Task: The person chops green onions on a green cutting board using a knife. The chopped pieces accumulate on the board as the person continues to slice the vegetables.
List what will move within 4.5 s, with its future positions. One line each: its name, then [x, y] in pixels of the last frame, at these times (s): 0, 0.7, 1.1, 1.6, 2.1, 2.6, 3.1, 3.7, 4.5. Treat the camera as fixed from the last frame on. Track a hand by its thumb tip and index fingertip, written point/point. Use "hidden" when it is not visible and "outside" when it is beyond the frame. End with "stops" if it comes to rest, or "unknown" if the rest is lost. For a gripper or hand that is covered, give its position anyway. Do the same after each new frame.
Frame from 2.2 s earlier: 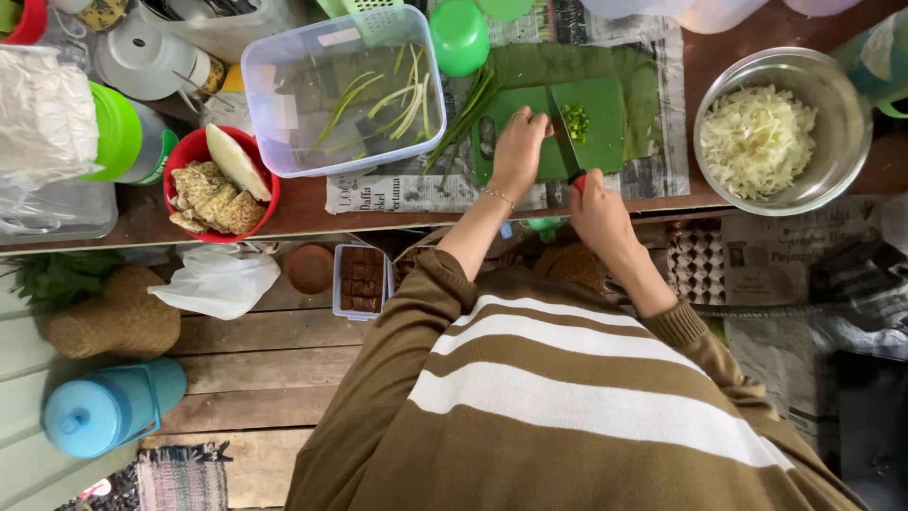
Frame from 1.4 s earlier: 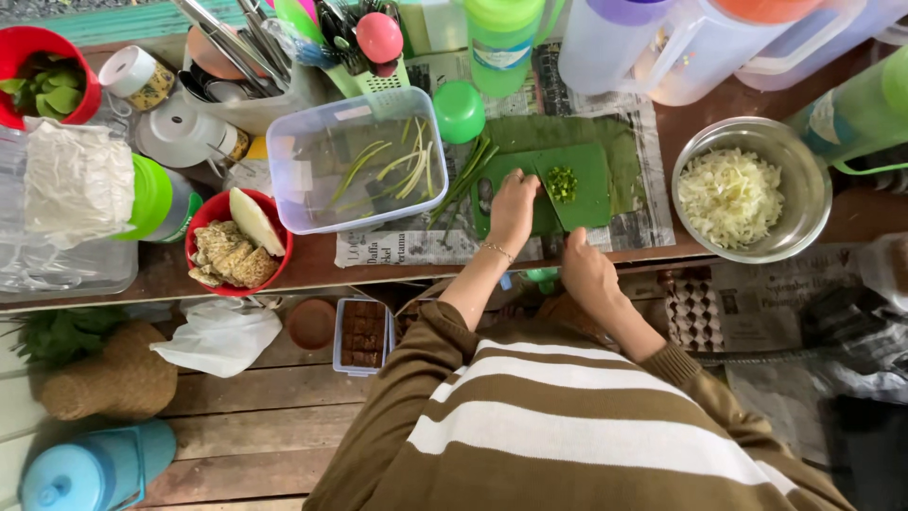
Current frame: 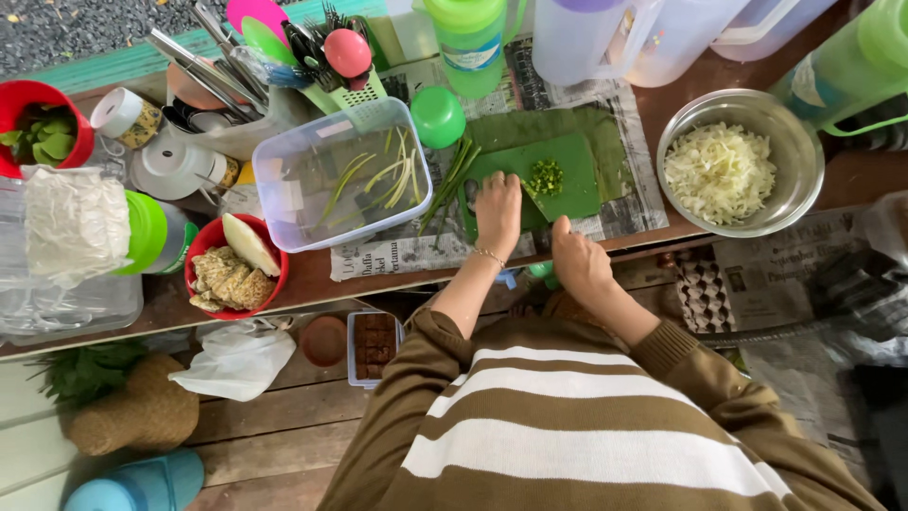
right hand: [566, 244]/[567, 233] [560, 244]/[567, 236] [555, 239]/[556, 225] [552, 242]/[566, 238] [551, 234]/[553, 214] [545, 240]/[564, 237] [540, 235]/[548, 228] [558, 250]/[563, 233] [560, 251]/[558, 247]

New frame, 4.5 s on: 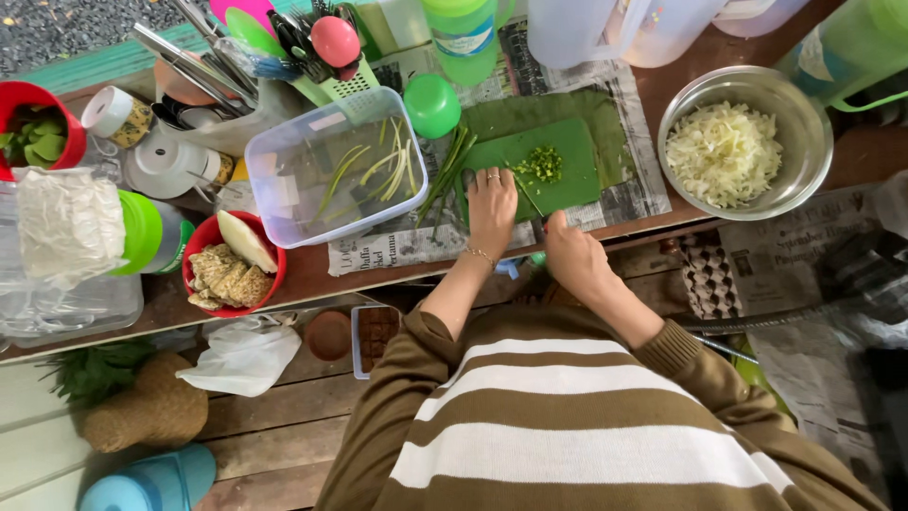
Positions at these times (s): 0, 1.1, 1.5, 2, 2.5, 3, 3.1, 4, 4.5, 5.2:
red-handled kitchen knife: [532, 203] [524, 203] [524, 196] [522, 202] [529, 198] [513, 192] [513, 192] [515, 192] [523, 198] [512, 191]
right hand: [558, 242]/[556, 239] [545, 243]/[551, 238] [537, 235]/[552, 232] [540, 241]/[550, 236] [540, 235]/[556, 234] [534, 229]/[539, 220] [531, 229]/[537, 217] [532, 229]/[538, 224] [537, 240]/[555, 234] [525, 223]/[540, 217]

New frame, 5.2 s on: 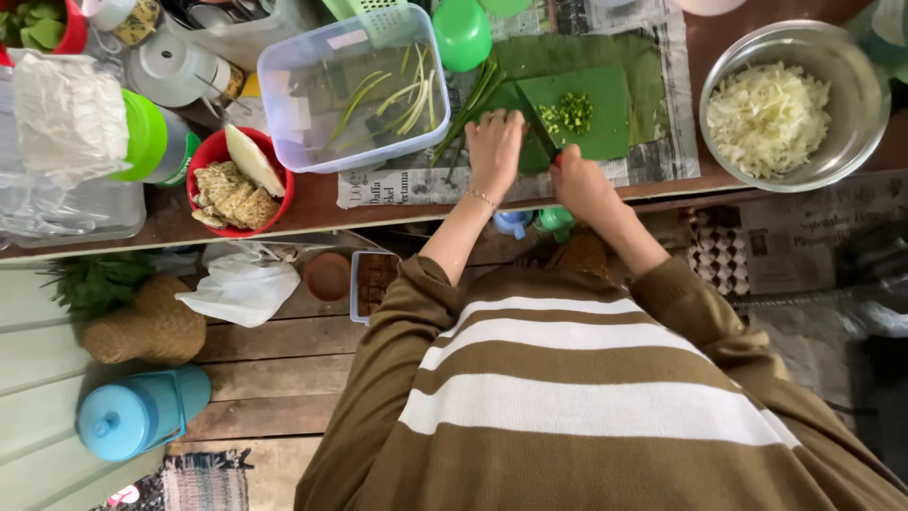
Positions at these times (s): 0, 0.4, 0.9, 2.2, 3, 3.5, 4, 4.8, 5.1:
red-handled kitchen knife: [542, 135] [539, 152] [582, 141] [613, 124] [622, 123] [622, 125] [623, 112] [611, 116] [605, 124]
left hand: [517, 127]/[516, 132] [517, 140]/[505, 142] [542, 124]/[532, 130] [558, 116]/[540, 85] [568, 117]/[584, 93] [550, 169]/[602, 149] [572, 165]/[622, 127] [546, 147]/[595, 87] [543, 146]/[622, 118]
right hand: [551, 171]/[568, 166] [535, 204]/[557, 202] [568, 183]/[593, 184] [617, 165]/[625, 166] [621, 163]/[631, 166] [614, 168]/[637, 158] [611, 155]/[618, 161] [621, 165]/[639, 147] [623, 175]/[637, 150]

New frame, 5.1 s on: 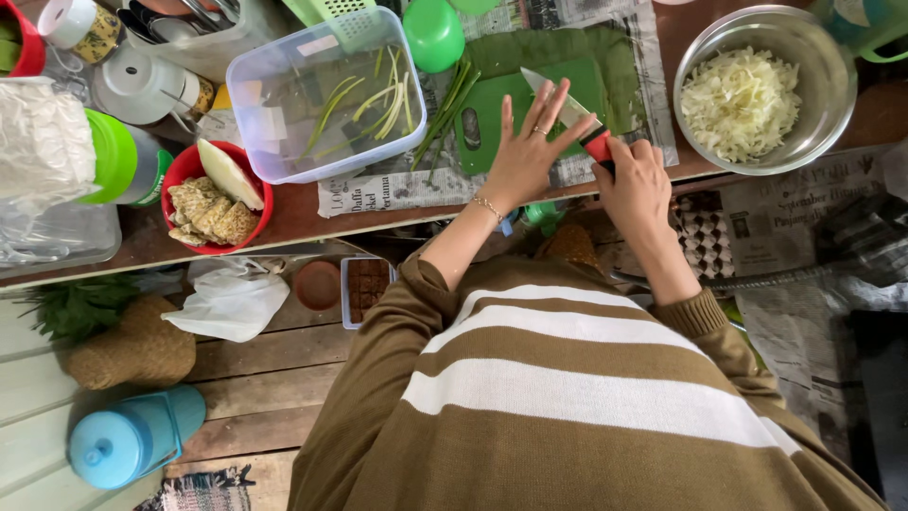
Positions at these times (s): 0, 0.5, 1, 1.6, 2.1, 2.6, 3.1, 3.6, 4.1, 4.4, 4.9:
red-handled kitchen knife: [579, 119] [624, 150] [601, 145] [559, 145] [612, 178] [616, 162] [540, 157] [530, 142] [526, 146] [528, 138] [524, 144]
left hand: [519, 145]/[594, 113] [523, 135]/[561, 86] [527, 146]/[582, 118] [528, 139]/[549, 100] [489, 122]/[490, 113] [511, 126]/[502, 120] [508, 119]/[503, 127] [503, 131]/[503, 130] [500, 130]/[501, 135] [503, 128]/[493, 131] [496, 131]/[497, 136]
right hand: [599, 169]/[612, 143] [644, 199]/[658, 175] [617, 187]/[617, 199] [586, 194]/[582, 209] [643, 206]/[641, 184] [647, 193]/[646, 173] [557, 198]/[566, 199] [544, 186]/[559, 182] [539, 194]/[552, 194] [538, 182]/[555, 183] [546, 188]/[554, 188]

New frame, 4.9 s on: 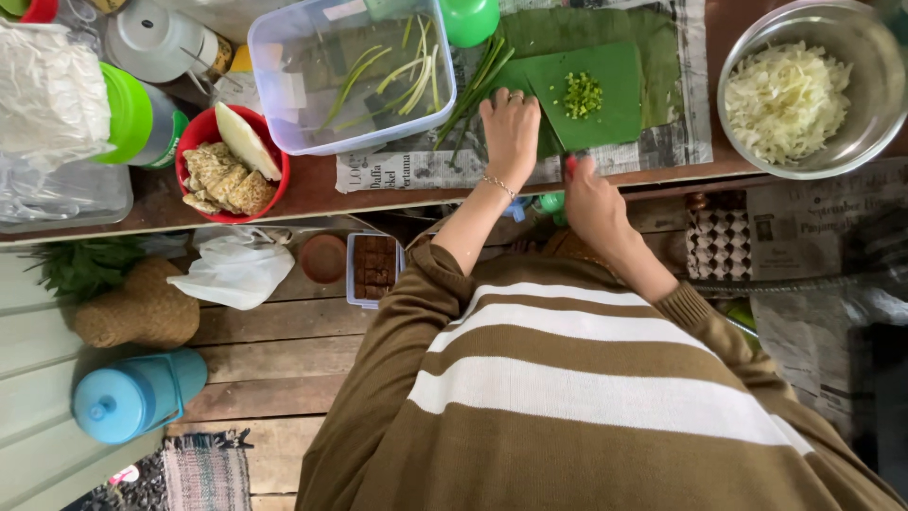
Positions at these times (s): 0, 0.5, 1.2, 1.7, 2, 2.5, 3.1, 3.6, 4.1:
red-handled kitchen knife: [556, 133] [554, 135] [583, 114] [563, 132] [588, 127] [589, 129] [585, 132] [645, 58] [660, 42]
bunch of long green onion stalks: [477, 85] [477, 85] [477, 85] [468, 92] [473, 90] [490, 95] [514, 117] [558, 133] [566, 150]
left hand: [528, 117]/[529, 123] [526, 114]/[528, 120] [555, 103]/[543, 105] [500, 101]/[498, 63] [487, 77]/[480, 53] [505, 83]/[507, 73] [536, 113]/[535, 100] [571, 132]/[578, 128] [587, 142]/[599, 136]
right hand: [575, 181]/[583, 182] [562, 182]/[581, 182] [586, 162]/[603, 171] [578, 174]/[576, 190] [600, 170]/[604, 185] [600, 172]/[606, 189] [582, 179]/[598, 190] [601, 128]/[625, 119] [602, 109]/[630, 99]

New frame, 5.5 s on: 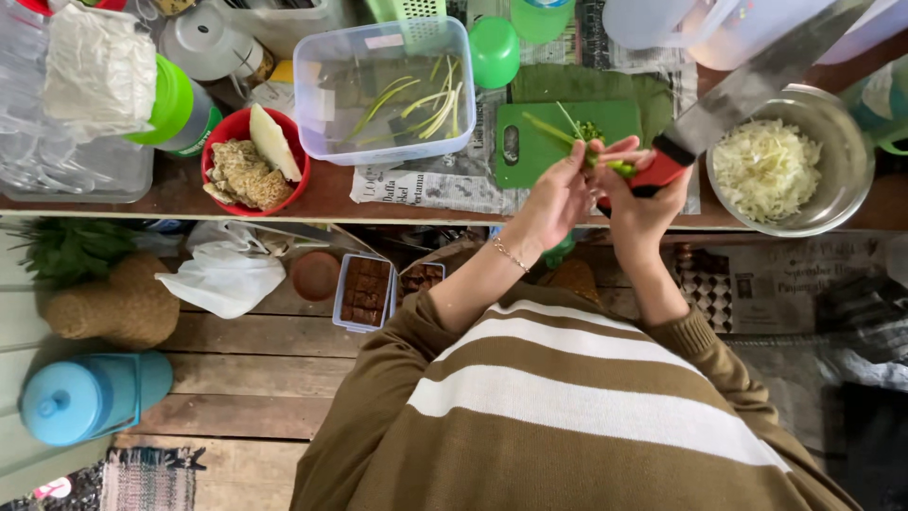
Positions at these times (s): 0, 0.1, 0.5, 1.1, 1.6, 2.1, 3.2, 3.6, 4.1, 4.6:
red-handled kitchen knife: [717, 114] [709, 125] [716, 121] [673, 96] [628, 113] [631, 114] [586, 164] [582, 164] [592, 167] [579, 157]
bunch of long green onion stalks: [579, 146] [584, 150] [589, 159] [600, 169] [599, 181] [594, 161] [549, 149] [556, 153] stops
left hand: [585, 137]/[612, 138] [576, 139]/[600, 151] [602, 185]/[606, 188] [607, 205]/[594, 197] [589, 214]/[588, 232] [572, 208]/[577, 150] [553, 155]/[552, 140] [544, 158]/[556, 145] stops
right hand: [597, 161]/[644, 166] [593, 173]/[639, 174] [614, 178]/[657, 179] [620, 169]/[653, 158] [580, 196]/[613, 171] [584, 173]/[611, 168] [594, 210]/[610, 219] [585, 204]/[601, 205] [593, 209]/[611, 218] [584, 199]/[598, 198]

